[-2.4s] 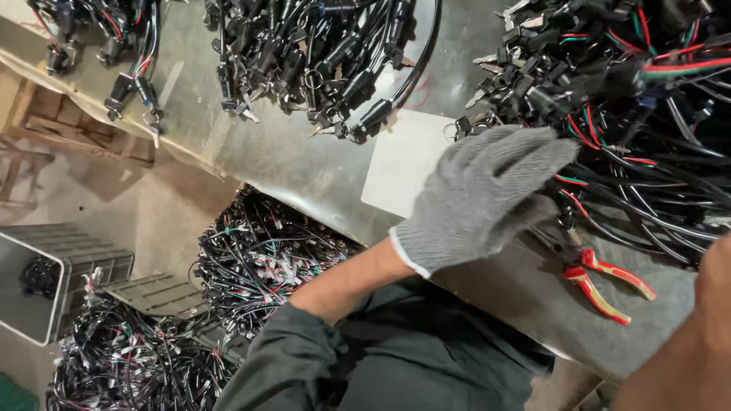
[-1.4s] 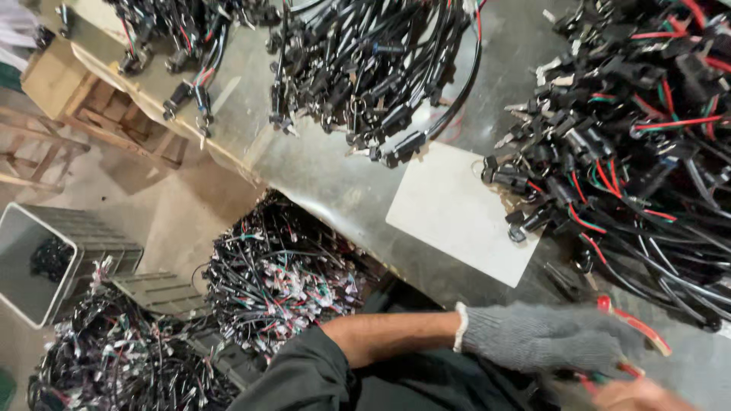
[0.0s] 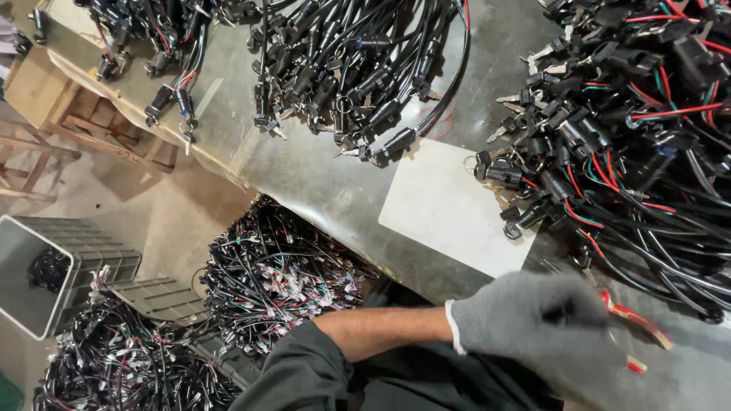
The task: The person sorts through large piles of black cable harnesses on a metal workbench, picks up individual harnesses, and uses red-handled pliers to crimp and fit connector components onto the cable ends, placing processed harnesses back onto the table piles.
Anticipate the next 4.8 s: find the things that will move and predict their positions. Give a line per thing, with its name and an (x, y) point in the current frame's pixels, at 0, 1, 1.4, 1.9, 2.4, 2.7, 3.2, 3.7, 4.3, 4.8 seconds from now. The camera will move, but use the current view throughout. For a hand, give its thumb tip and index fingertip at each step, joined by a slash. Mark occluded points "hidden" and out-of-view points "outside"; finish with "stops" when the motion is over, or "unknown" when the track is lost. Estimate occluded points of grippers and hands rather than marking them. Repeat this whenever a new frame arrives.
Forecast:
black cable harness: hidden (453, 213) (454, 211) (458, 235) (651, 339) (638, 379) (612, 223) (435, 217) (454, 230) (499, 202)
left hand: (596, 348)/(604, 321) (509, 316)/(514, 261) (521, 334)/(524, 262) (499, 249)/(513, 225) (570, 320)/(563, 344) (565, 379)/(543, 395) (526, 269)/(552, 272) (511, 322)/(515, 273) (523, 327)/(544, 293) (513, 315)/(530, 272)
right hand: outside (529, 326)/(556, 300) (532, 336)/(550, 302) (510, 335)/(541, 315) (710, 352)/(673, 310) outside (637, 302)/(618, 274) (528, 320)/(548, 296) (516, 327)/(537, 299) (512, 323)/(533, 300)

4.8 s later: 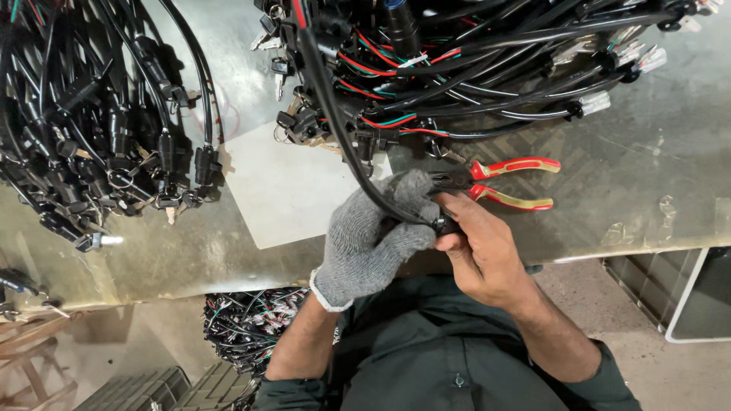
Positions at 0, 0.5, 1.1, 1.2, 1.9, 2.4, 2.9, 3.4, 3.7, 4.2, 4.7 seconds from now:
red-handled pliers: (482, 182) (482, 182) (482, 182) (482, 182) (479, 182) (470, 220) (467, 227) (477, 249) (477, 247) (484, 250) (473, 208)
black cable harness: (343, 143) (396, 113) (436, 276) (305, 277) (428, 109) (545, 161) (506, 146) (525, 148) (535, 152) (579, 244) (484, 186)
left hand: (427, 236)/(413, 186) (433, 232)/(390, 156) (428, 303)/(437, 273) (428, 313)/(441, 288) (404, 239)/(413, 204) (412, 265)/(412, 216) (442, 274)/(422, 192) (432, 267)/(424, 216) (425, 263)/(431, 221) (449, 310)/(474, 235) (389, 250)/(377, 201)
right hand: (438, 236)/(441, 201) (445, 232)/(433, 213) (445, 286)/(417, 255) (444, 305)/(419, 283) (461, 209)/(498, 172) (455, 227)/(464, 210) (456, 225)/(454, 200) (469, 250)/(488, 233) (459, 248)/(484, 237) (430, 231)/(465, 222) (439, 211)/(479, 173)

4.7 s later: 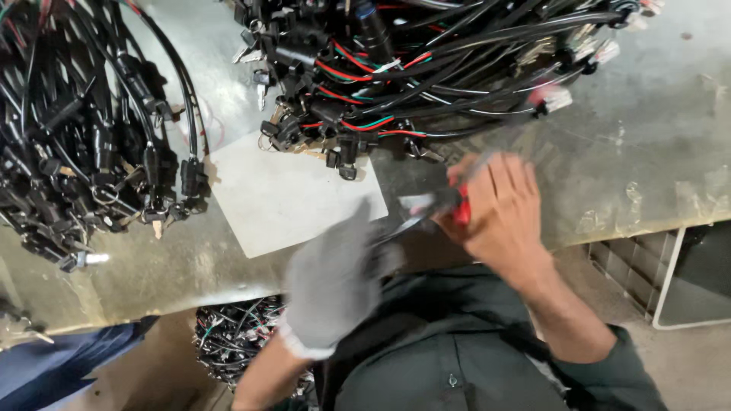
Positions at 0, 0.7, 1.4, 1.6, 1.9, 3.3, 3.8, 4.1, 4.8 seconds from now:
red-handled pliers: (455, 205) (469, 171) stops
black cable harness: hidden (363, 122) (321, 295) (355, 246) (334, 202) (459, 202) (443, 190) (452, 207) (384, 99)
left hand: (377, 250)/(362, 202) (359, 193)/(312, 135) (403, 276)/(401, 222) (342, 238)/(324, 184) (318, 229)/(364, 216) (446, 254)/(455, 243) (424, 233)/(437, 222) (435, 251)/(445, 245) (363, 193)/(380, 157)
right hand: (423, 211)/(458, 171) (458, 122)/(441, 121) (393, 316)/(379, 289) (396, 277)/(397, 253) (406, 244)/(422, 241) (529, 99)/(489, 121) (529, 101)/(496, 113) (534, 98)/(510, 108) (403, 226)/(400, 169)

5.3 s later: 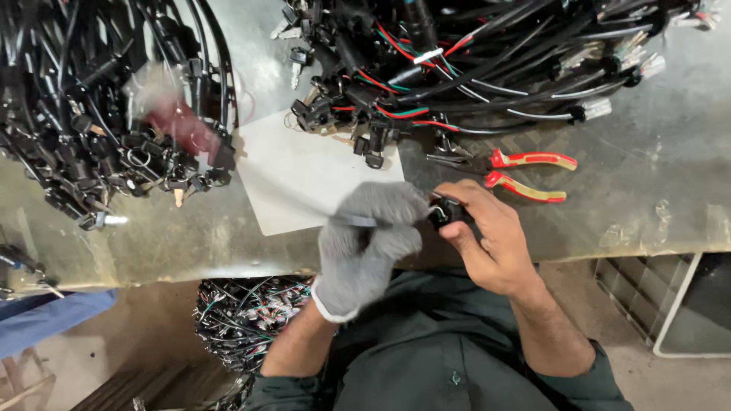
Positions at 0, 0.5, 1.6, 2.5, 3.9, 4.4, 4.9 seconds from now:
black cable harness: (303, 205) (286, 243) (518, 226) (291, 236) (407, 104) (366, 117) (352, 144)
left hand: (409, 237)/(399, 227) (408, 231)/(408, 240) (480, 262)/(498, 235) (417, 236)/(412, 215) (426, 219)/(392, 154) (443, 237)/(435, 184) (431, 232)/(418, 187)
right hand: (440, 230)/(442, 196) (441, 217)/(443, 188) (647, 142)/(575, 147) (449, 226)/(442, 197) (457, 215)/(450, 186) (449, 229)/(441, 221) (448, 230)/(447, 198)

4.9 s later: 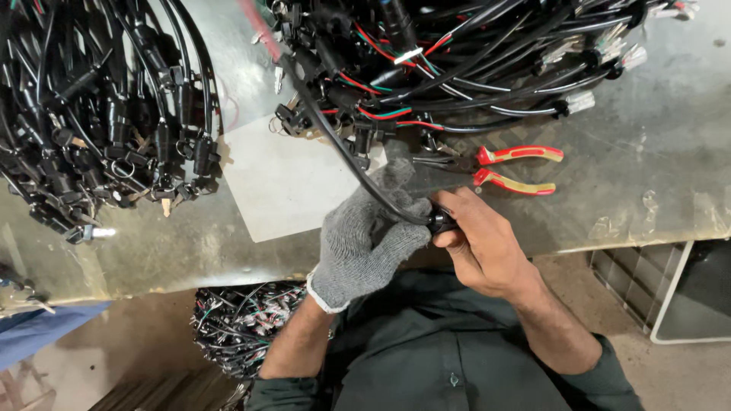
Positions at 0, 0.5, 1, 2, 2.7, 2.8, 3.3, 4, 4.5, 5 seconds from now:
red-handled pliers: (487, 167) (487, 167) (487, 167) (487, 167) (534, 170) (557, 192) (467, 225) (463, 221) (482, 238) (470, 239)
black cable harness: (339, 146) (344, 131) (347, 128) (376, 118) (510, 113) (518, 116) (528, 171) (496, 127) (513, 137) (516, 129)
left hand: (422, 231)/(406, 187) (424, 227)/(394, 156) (428, 229)/(395, 168) (436, 242)/(445, 215) (434, 244)/(447, 222) (432, 243)/(451, 223) (412, 246)/(411, 192) (430, 261)/(414, 193) (443, 253)/(436, 206) (424, 248)/(430, 187)
right hand: (439, 228)/(437, 197) (434, 227)/(436, 192) (439, 230)/(433, 211) (438, 245)/(438, 203) (520, 173)/(525, 156) (511, 190)/(508, 169) (434, 212)/(474, 208) (436, 215)/(452, 196) (463, 229)/(482, 219) (450, 242)/(472, 222)

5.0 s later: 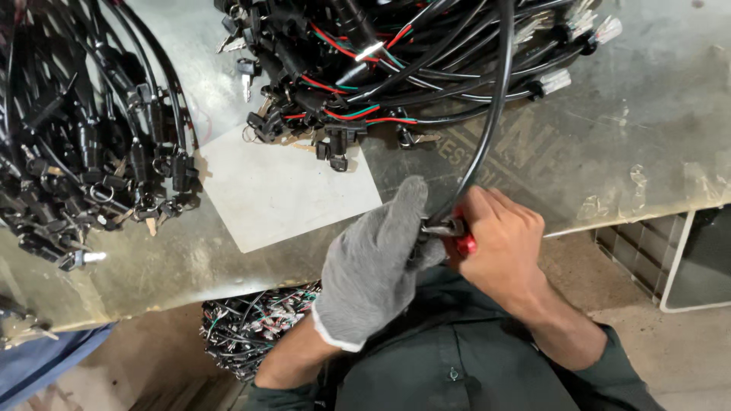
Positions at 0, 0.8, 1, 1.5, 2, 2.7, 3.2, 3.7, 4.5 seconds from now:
red-handled pliers: (459, 231) (464, 225) (472, 228) (480, 236) (474, 172) stops
black cable harness: (493, 114) (512, 160) (531, 149) (555, 199) hidden hidden hidden hidden hidden
black cable harness: hidden hidden hidden hidden hidden (502, 139) (537, 179) (409, 266) (541, 331)
left hand: (413, 244)/(411, 183) (430, 264)/(432, 192) (450, 269)/(445, 186) (457, 306)/(465, 220) (285, 243)/(247, 208) (421, 249)/(405, 186) (423, 255)/(414, 225) (419, 256)/(431, 211) (496, 352)/(496, 315)
right hand: (442, 234)/(461, 212) (451, 231)/(461, 205) (452, 220)/(470, 205) (427, 211)/(464, 212) (438, 185)/(466, 134) (446, 177)/(456, 168) (495, 233)/(431, 237) (426, 326)/(396, 286) (701, 304)/(645, 352)

